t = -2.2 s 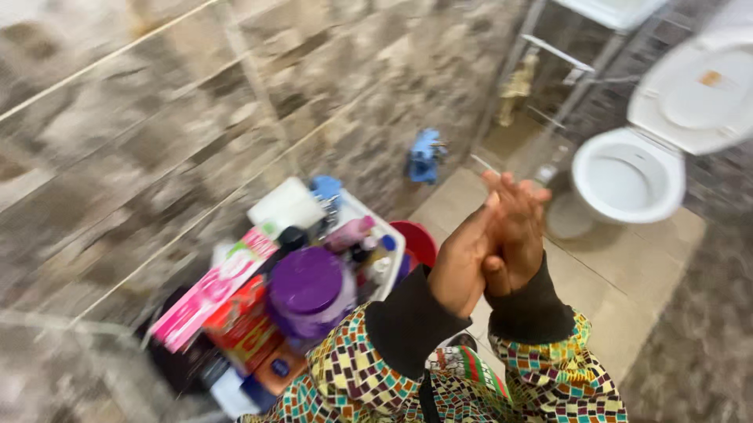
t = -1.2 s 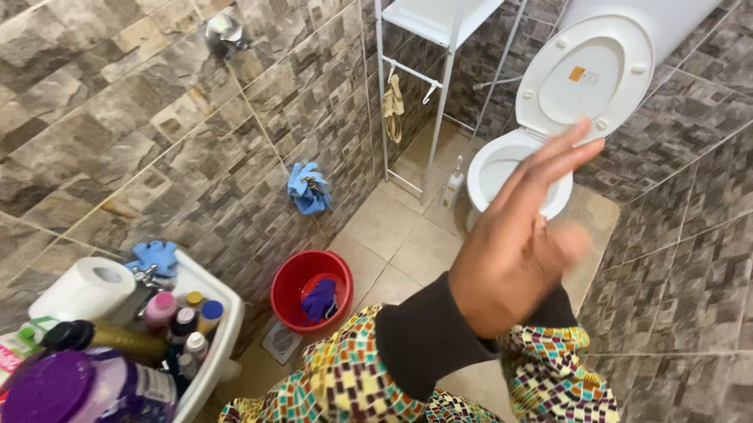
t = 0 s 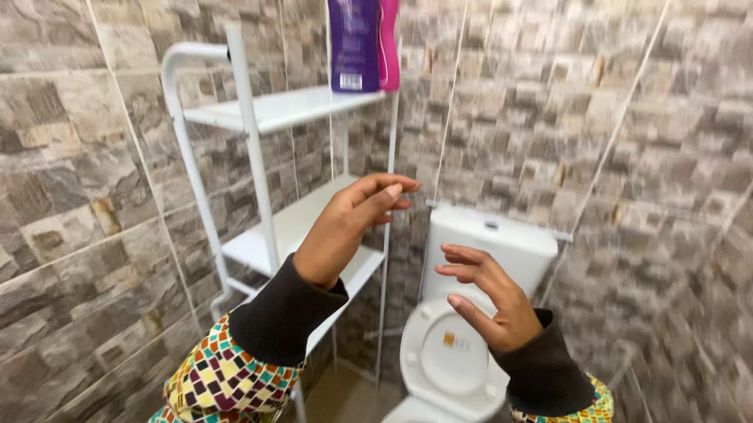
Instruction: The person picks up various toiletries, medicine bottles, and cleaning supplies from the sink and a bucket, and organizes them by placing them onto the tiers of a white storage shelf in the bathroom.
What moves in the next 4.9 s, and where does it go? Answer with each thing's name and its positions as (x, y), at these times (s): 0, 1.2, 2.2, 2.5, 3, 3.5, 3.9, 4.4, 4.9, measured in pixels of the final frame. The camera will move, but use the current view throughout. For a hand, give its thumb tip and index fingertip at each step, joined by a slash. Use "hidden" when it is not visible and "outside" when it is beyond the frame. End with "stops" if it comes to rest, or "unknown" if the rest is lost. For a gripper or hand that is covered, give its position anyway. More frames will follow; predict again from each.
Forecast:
purple Hurricane toilet cleaner bottle: (353, 38) (353, 38) outside (435, 28) (346, 192) outside outside hidden hidden
left hand: (392, 187)/(413, 187) (357, 40)/(359, 39) (365, 54)/(351, 46) (378, 85)/(356, 78) (385, 232)/(357, 221) outside unknown
right hand: (454, 300)/(443, 273) (370, 68)/(396, 52) (366, 29)/(405, 9) (409, 90)/(422, 67) (373, 284)/(370, 243) outside unknown

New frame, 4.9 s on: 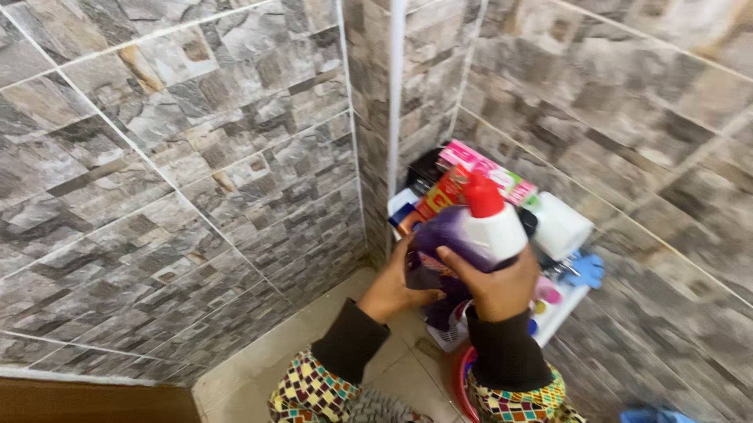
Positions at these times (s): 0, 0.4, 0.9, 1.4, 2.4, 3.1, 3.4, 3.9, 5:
purple Hurricane toilet cleaner bottle: (461, 244) (453, 198) (445, 183) (451, 187) (448, 202) (472, 230) stops
left hand: (444, 298)/(421, 225) (439, 238)/(407, 175) (428, 221)/(420, 166) (434, 228)/(430, 171) (427, 230)/(417, 222) (456, 229)/(448, 212) (581, 316)/(581, 300) outside unknown
right hand: (446, 251)/(480, 215) (443, 183)/(494, 176) (425, 171)/(468, 158) (428, 170)/(475, 161) (421, 211)/(469, 170) (477, 237)/(524, 215) (561, 349)/(613, 334) outside unknown

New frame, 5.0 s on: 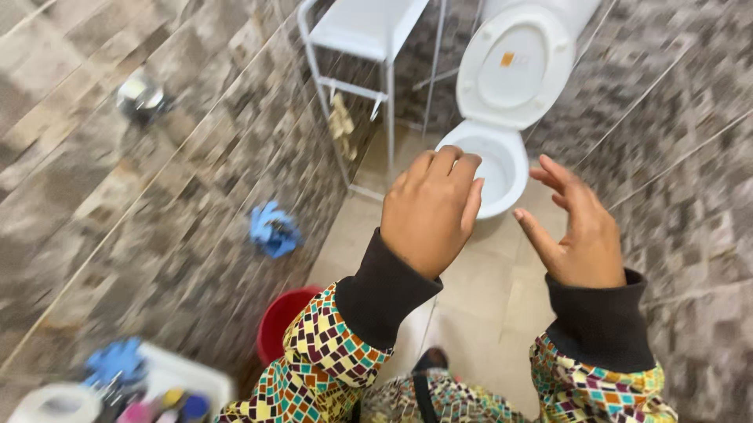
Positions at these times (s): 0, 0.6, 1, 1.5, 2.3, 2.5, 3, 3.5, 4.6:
left hand: (479, 186)/(475, 162) outside outside outside outside outside outside outside unknown
right hand: (515, 214)/(539, 162) outside outside outside outside outside outside (407, 37)/(388, 20) outside

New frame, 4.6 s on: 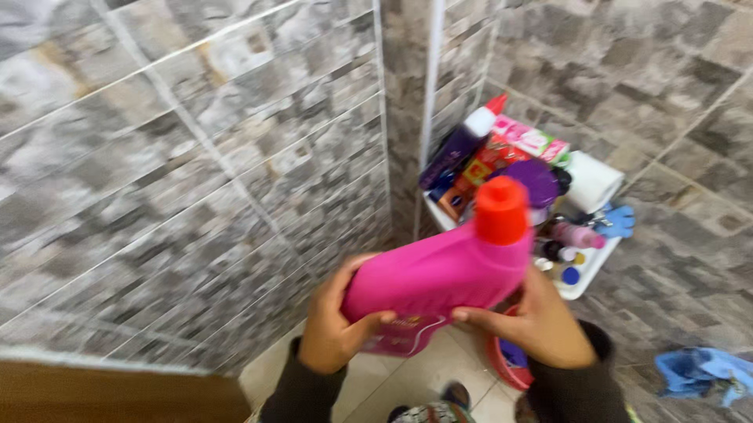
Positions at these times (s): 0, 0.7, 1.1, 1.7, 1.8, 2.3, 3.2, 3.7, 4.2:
pink Tropikal toilet cleaner bottle: (441, 276) (556, 160) (570, 83) (445, 152) (448, 150) (455, 153) (455, 153) hidden hidden
left hand: (399, 313)/(380, 259) (423, 118)/(424, 112) (421, 115)/(419, 107) (438, 141)/(424, 121) (438, 142)/(424, 122) (451, 129)/(439, 109) (592, 301)/(670, 256) outside outside
right hand: (459, 321)/(469, 258) (578, 143)/(598, 114) (563, 70)/(569, 28) (457, 107)/(439, 86) (460, 109)/(441, 87) (489, 109)/(488, 63) outside outside outside

